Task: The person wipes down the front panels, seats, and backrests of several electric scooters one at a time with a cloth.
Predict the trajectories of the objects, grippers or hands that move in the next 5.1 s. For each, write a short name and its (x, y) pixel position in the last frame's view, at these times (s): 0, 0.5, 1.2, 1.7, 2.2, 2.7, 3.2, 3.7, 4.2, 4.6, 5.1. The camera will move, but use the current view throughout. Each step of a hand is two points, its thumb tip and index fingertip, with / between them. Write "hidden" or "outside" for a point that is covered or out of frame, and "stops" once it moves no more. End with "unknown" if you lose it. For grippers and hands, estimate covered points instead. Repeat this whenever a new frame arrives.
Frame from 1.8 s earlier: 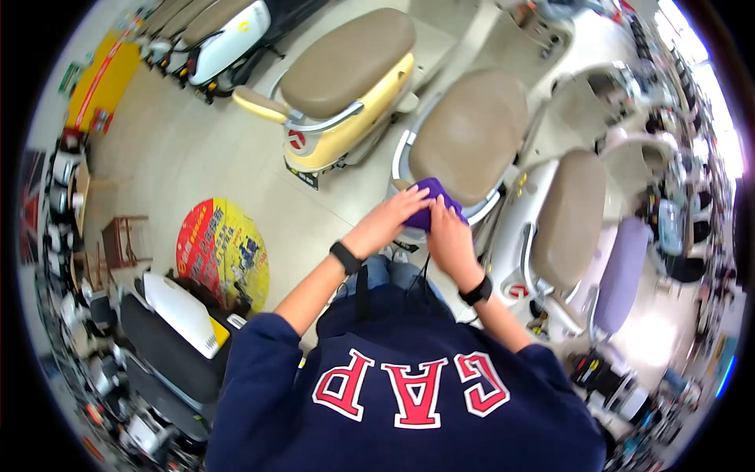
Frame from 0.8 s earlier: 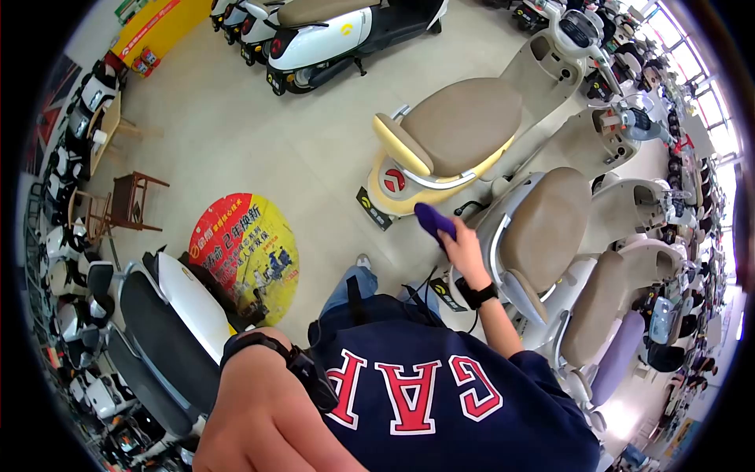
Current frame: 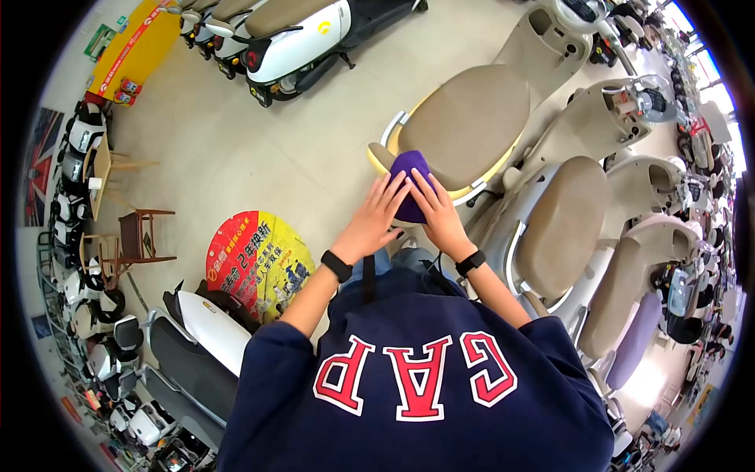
purple cleaning cloth: (410, 184) (424, 190) (384, 159) (391, 168) (385, 158) (378, 152) (381, 156) (390, 168) (390, 167) (382, 152) (383, 150)
left hand: (401, 227)/(410, 184) (409, 194)/(430, 182) (321, 154)/(337, 144) (210, 217)/(213, 217) (222, 216)/(225, 216) (232, 238)/(235, 237) (251, 287)/(252, 284) (252, 326)/(253, 322) (250, 265)/(252, 259) (248, 177)/(256, 174) (235, 151)/(244, 143)
right hand: (429, 215)/(410, 181) (410, 221)/(435, 175) (369, 163)/(379, 132) (382, 191)/(388, 146) (368, 176)/(381, 133) (363, 164)/(369, 130) (370, 174)/(369, 138) (384, 191)/(379, 149) (387, 197)/(380, 150) (368, 170)/(380, 134) (368, 165)/(383, 132)

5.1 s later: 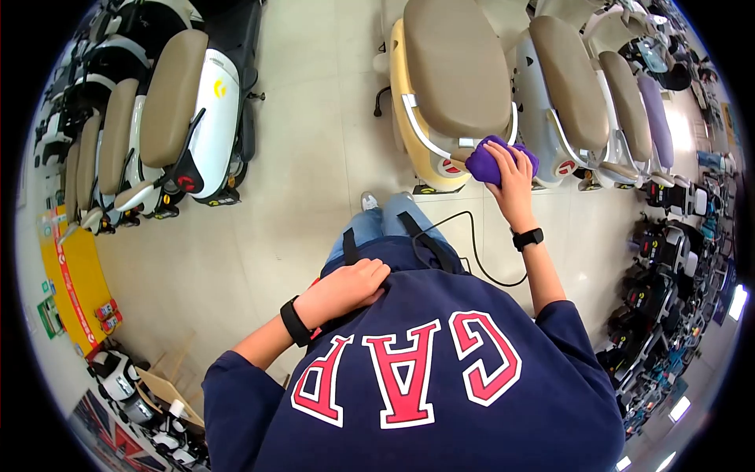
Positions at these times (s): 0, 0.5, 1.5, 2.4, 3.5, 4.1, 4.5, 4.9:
purple cleaning cloth: (499, 162) (503, 153) (468, 88) (376, 114) (401, 102) (397, 100) stops
left hand: (381, 293)/(381, 278) (362, 209)/(368, 197) (364, 61)/(377, 56) (323, 24)/(320, 24) (355, 40)/(358, 40) (308, 28)/(324, 29) (307, 43)/(329, 40) (311, 45)/(330, 44)
right hand: (489, 182)/(490, 147) (489, 181)/(492, 139) (458, 93)/(480, 85) (369, 112)/(391, 117) (394, 103)/(414, 104) (390, 102)/(408, 102) (386, 105)/(406, 105) (382, 104)/(401, 104)

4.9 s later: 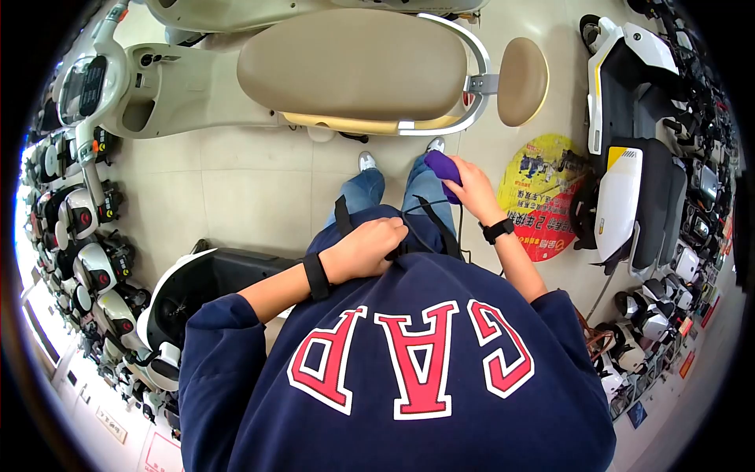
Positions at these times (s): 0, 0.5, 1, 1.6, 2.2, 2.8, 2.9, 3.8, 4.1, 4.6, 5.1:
purple cleaning cloth: (444, 171) (451, 134) (416, 136) (419, 137) (458, 130) (463, 130) (459, 129) (359, 82) (315, 81) (392, 66) (356, 62)
left hand: (389, 258)/(396, 240) (384, 261)/(393, 245) (398, 276)/(396, 261) (421, 302)/(424, 279) (486, 267)/(494, 249) (463, 211)/(452, 208) (457, 211)/(448, 212) (348, 100)/(358, 112) (305, 104)/(311, 111) (386, 89)/(371, 79) (340, 86)/(329, 83)
right hand: (445, 182)/(447, 162) (446, 155)/(442, 124) (407, 149)/(399, 129) (414, 152)/(403, 132) (462, 138)/(442, 129) (466, 140)/(446, 129) (461, 143)/(442, 129) (356, 113)/(331, 85) (323, 110)/(290, 91) (400, 101)/(374, 70) unknown

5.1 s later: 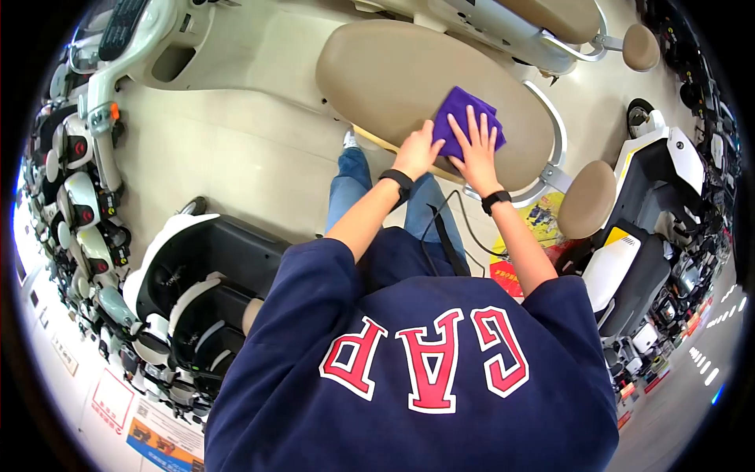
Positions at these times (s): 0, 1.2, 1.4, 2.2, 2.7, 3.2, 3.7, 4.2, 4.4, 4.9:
purple cleaning cloth: (467, 124) (383, 78) (358, 66) (534, 129) (544, 119) (467, 52) (345, 31) (321, 81) (336, 102) (439, 166)
left hand: (443, 142)/(430, 130) (353, 93)/(346, 89) (326, 82)/(318, 72) (511, 152)/(536, 124) (526, 123)/(552, 108) (436, 55)/(459, 33) (322, 48)/(326, 28) (320, 114)/(314, 91) (340, 136)/(327, 111) (431, 194)/(431, 181)

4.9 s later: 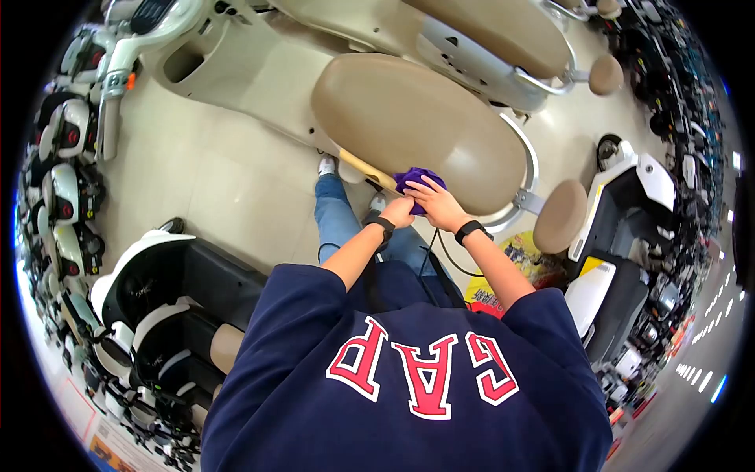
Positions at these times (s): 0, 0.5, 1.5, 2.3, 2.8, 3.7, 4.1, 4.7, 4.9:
purple cleaning cloth: (419, 189) (468, 229) (64, 153) (91, 167) (97, 70) (98, 73) (97, 101) (90, 89) (96, 122)
left hand: (411, 217)/(411, 205) (452, 234)/(457, 223) (74, 185)/(49, 164) (99, 198)/(85, 174) (104, 102)/(96, 69) (109, 100)/(99, 69) (106, 147)/(92, 118) (90, 132)/(85, 102) (97, 167)/(93, 138)
right hand: (426, 210)/(409, 195) (461, 236)/(461, 221) (76, 159)/(53, 163) (96, 175)/(78, 171) (123, 74)/(94, 61) (119, 64)/(90, 67) (104, 109)/(83, 111) (92, 106)/(80, 97) (97, 143)/(85, 130)

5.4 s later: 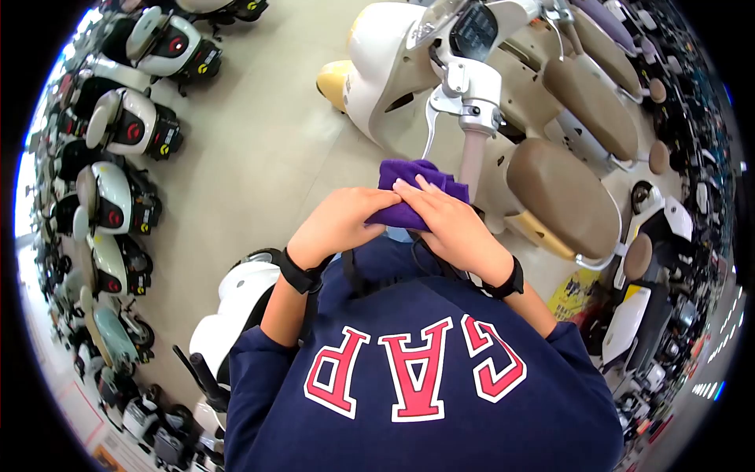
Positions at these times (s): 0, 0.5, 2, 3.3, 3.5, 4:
purple cleaning cloth: (415, 195) (474, 63) (419, 178) (360, 21) (380, 23) (398, 0)
left hand: (377, 227)/(401, 195) (429, 88)/(464, 57) (393, 168)/(423, 185) (338, 23)/(364, 17) (353, 19)/(378, 17) outside
right hand: (422, 226)/(401, 187) (480, 100)/(468, 45) (385, 202)/(434, 183) (336, 47)/(372, 19) (351, 40)/(384, 16) (372, 0)/outside

